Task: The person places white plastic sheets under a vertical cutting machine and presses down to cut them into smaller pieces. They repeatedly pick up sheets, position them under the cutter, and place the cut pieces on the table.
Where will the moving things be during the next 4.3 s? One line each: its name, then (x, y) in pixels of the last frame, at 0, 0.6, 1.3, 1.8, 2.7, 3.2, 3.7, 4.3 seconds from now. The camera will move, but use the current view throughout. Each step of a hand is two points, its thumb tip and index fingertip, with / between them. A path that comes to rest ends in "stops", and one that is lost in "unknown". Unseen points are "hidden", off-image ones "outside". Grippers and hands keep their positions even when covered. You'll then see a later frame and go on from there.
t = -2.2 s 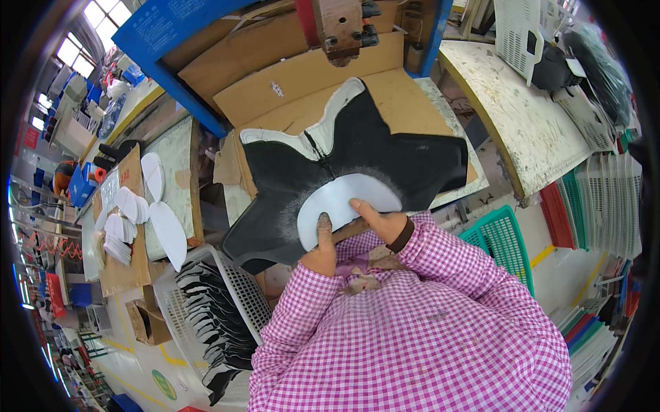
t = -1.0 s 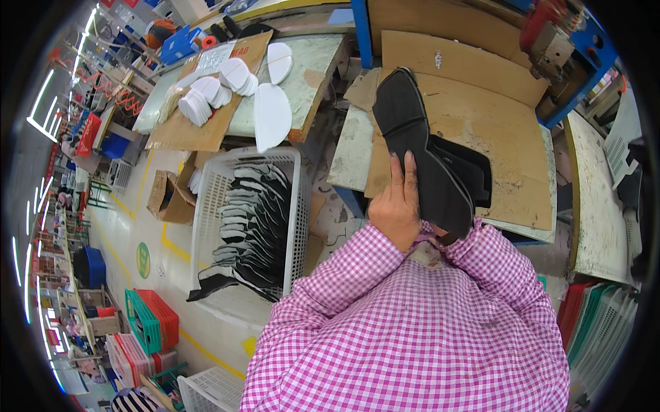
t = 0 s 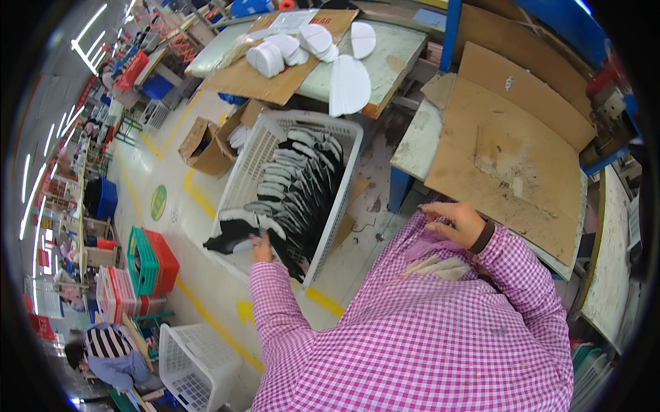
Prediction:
stack of white half-oval sheets: (363, 39) (363, 39) (363, 39) (363, 39) (396, 19) (510, 152) (493, 156) (497, 161)
loose white half-oval sheets: (350, 85) (350, 85) (353, 81) (361, 79) (367, 80) stops
rubber band: hidden (364, 38) (364, 38) (364, 38) (397, 16) (504, 150) (495, 161) (503, 176)
left hand: (265, 234)/(258, 236) (306, 121)/(285, 123) (337, 102)/(338, 105) (343, 90)/(324, 97) (385, 33)/(375, 23) (489, 148)/(473, 123) (483, 126)/(490, 139) (490, 149)/(492, 151)
right hand: (430, 228)/(424, 208) (452, 223)/(447, 206) (470, 216)/(466, 200) (477, 218)/(474, 203) (495, 194)/(495, 170) (512, 157)/(498, 153) (507, 184)/(506, 178) (502, 199)/(510, 187)

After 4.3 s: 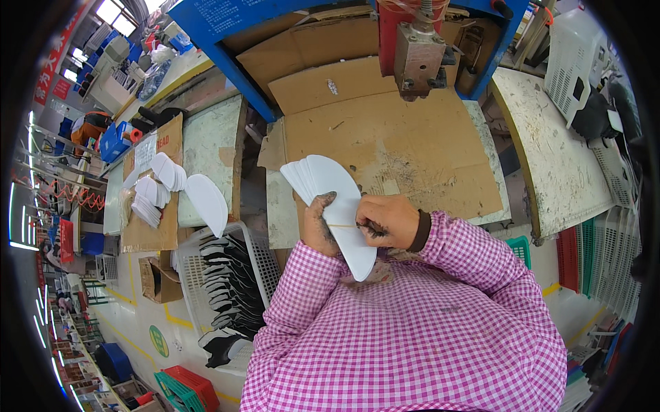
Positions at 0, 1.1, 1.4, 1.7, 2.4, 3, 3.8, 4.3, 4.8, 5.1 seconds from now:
stack of white half-oval sheets: (335, 211) (384, 220) (386, 227) (375, 192) (397, 147) (377, 182) (375, 156) (397, 165) (401, 153) (403, 158)
left hand: (331, 193)/(341, 184) (360, 201)/(397, 205) (363, 214)/(397, 224) (349, 177)/(382, 179) (370, 120)/(401, 122) (358, 166)/(378, 168) (359, 146)/(382, 142) (381, 148)/(397, 145) (379, 137)/(395, 133) (382, 139)/(397, 133)
right hand: (364, 236)/(365, 221) (598, 223)/(609, 212) (470, 204)/(470, 176) (415, 167)/(412, 138) (471, 173)/(463, 168) (453, 198)/(446, 193) (410, 194)/(419, 198) (434, 195)/(437, 198) (430, 201)/(437, 203) (445, 192)/(442, 197)

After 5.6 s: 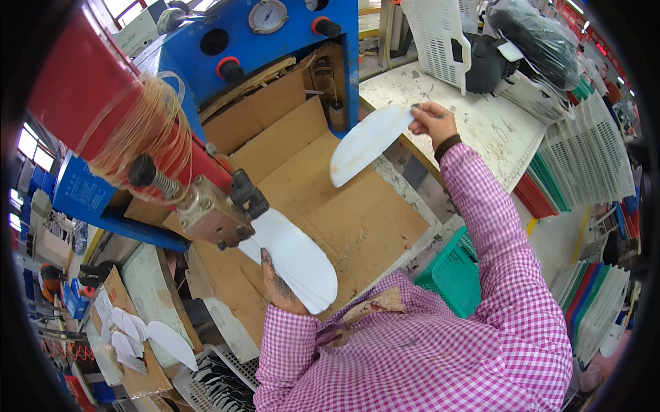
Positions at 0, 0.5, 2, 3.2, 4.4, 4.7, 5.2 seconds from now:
stack of white half-oval sheets: (293, 257) (286, 276) (267, 270) (274, 275) (286, 287) (272, 262) (285, 263)
white half-oval sheet: (369, 142) (378, 121) (371, 124) stops
left hand: (264, 250)/(284, 233) (258, 272)/(278, 255) (241, 266)/(264, 246) (247, 269)/(272, 252) (260, 282)/(285, 265) (251, 258)/(272, 237) (261, 254)/(276, 230)
right hand: (413, 109)/(413, 110) (404, 88)/(411, 85) (339, 300)/(338, 278) (426, 114)/(426, 115) (439, 154)/(438, 147) (364, 273)/(360, 247) (350, 258)/(352, 262)

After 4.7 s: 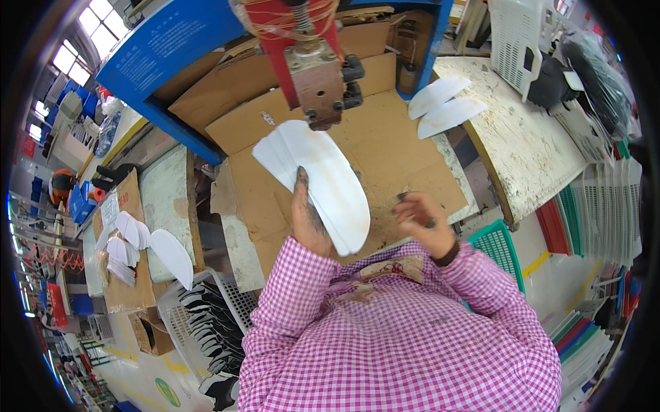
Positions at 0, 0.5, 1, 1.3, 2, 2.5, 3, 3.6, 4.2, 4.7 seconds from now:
stack of white half-oval sheets: (320, 183) (333, 188) (325, 187) (329, 194) (342, 206) (326, 194) (326, 183) (318, 217) (326, 192) (335, 197)
white half-oval sheet: hidden (344, 165) (447, 150) (464, 146) (462, 141) stops
white half-oval sheet: hidden hidden hidden hidden hidden hidden hidden hidden (355, 178) (479, 172)
left hand: (301, 171)/(325, 161) (313, 170)/(331, 155) (313, 184)/(319, 167) (315, 186)/(326, 178) (322, 194)/(333, 190) (292, 168)/(315, 162) (299, 155)/(316, 148) (301, 195)/(314, 191) (310, 176)/(327, 165) (314, 182)/(337, 179)
right hand: (401, 225)/(405, 198) (395, 204)/(394, 209) (497, 154)/(494, 152) (501, 136)/(500, 136) (520, 141)/(521, 137) (423, 200)/(418, 190) (412, 207)/(407, 200) (395, 237)/(391, 226) (408, 219)/(409, 213) (520, 166)/(516, 167)

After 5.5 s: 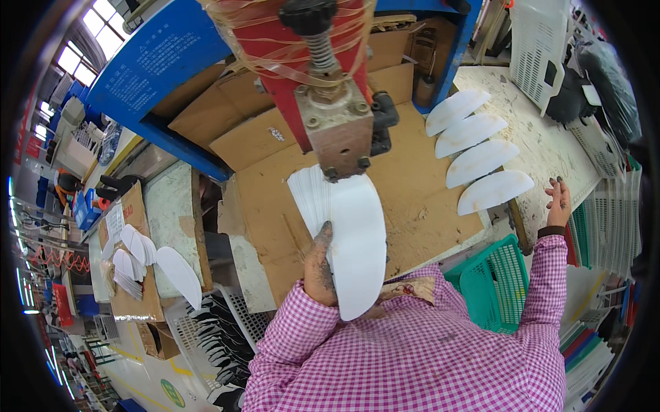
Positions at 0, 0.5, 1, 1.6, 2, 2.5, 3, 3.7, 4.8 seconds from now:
stack of white half-oval sheets: (348, 237) (316, 182) (336, 252) (336, 219) (359, 225) (342, 228) (343, 236) (320, 183) (357, 219)
white half-oval sheet: hidden hidden hidden hidden (376, 211) (497, 228) (501, 221) stops
left hand: (324, 223)/(357, 214) (282, 144)/(313, 130) (315, 240)/(345, 230) (324, 216)/(344, 199) (346, 213)/(367, 195) (322, 209)/(337, 199) (317, 222)/(349, 216) (287, 143)/(320, 128) (335, 203)/(365, 186)
right hand: (558, 184)/(558, 178) (530, 171)/(528, 158) (443, 257)/(444, 236) (390, 272)/(393, 264) (420, 253)/(423, 248) (534, 218)/(532, 218) (551, 207)/(550, 203) (545, 186)/(546, 174) (416, 260)/(419, 254)

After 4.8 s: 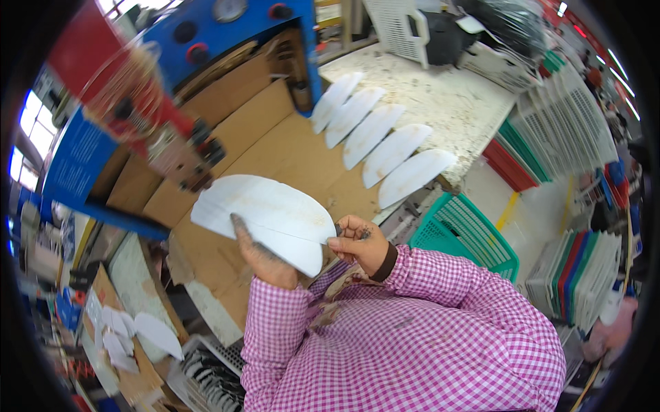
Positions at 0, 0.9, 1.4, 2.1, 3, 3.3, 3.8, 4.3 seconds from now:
stack of white half-oval sheets: (260, 225) (255, 234) (252, 228) (249, 262) (289, 222) (306, 210) (284, 226) (272, 251)
white half-oval sheet: (276, 206) (451, 146) stops
white half-oval sheet: hidden hidden hidden hidden (305, 189) (416, 103) (461, 136) (472, 133)
left hand: (234, 217)/(258, 196) (229, 226)/(251, 213) (224, 220)/(252, 202) (226, 257)/(252, 242) (265, 210)/(281, 193) (282, 201)/(292, 186) (260, 217)/(273, 202) (254, 248)/(264, 243)
right hand: (330, 240)/(333, 235) (479, 178)/(478, 181) (505, 159)/(506, 158) (421, 177)/(414, 169) (380, 199)/(376, 202) (465, 151)/(464, 149) (487, 166)/(485, 166) (510, 171)/(513, 172)

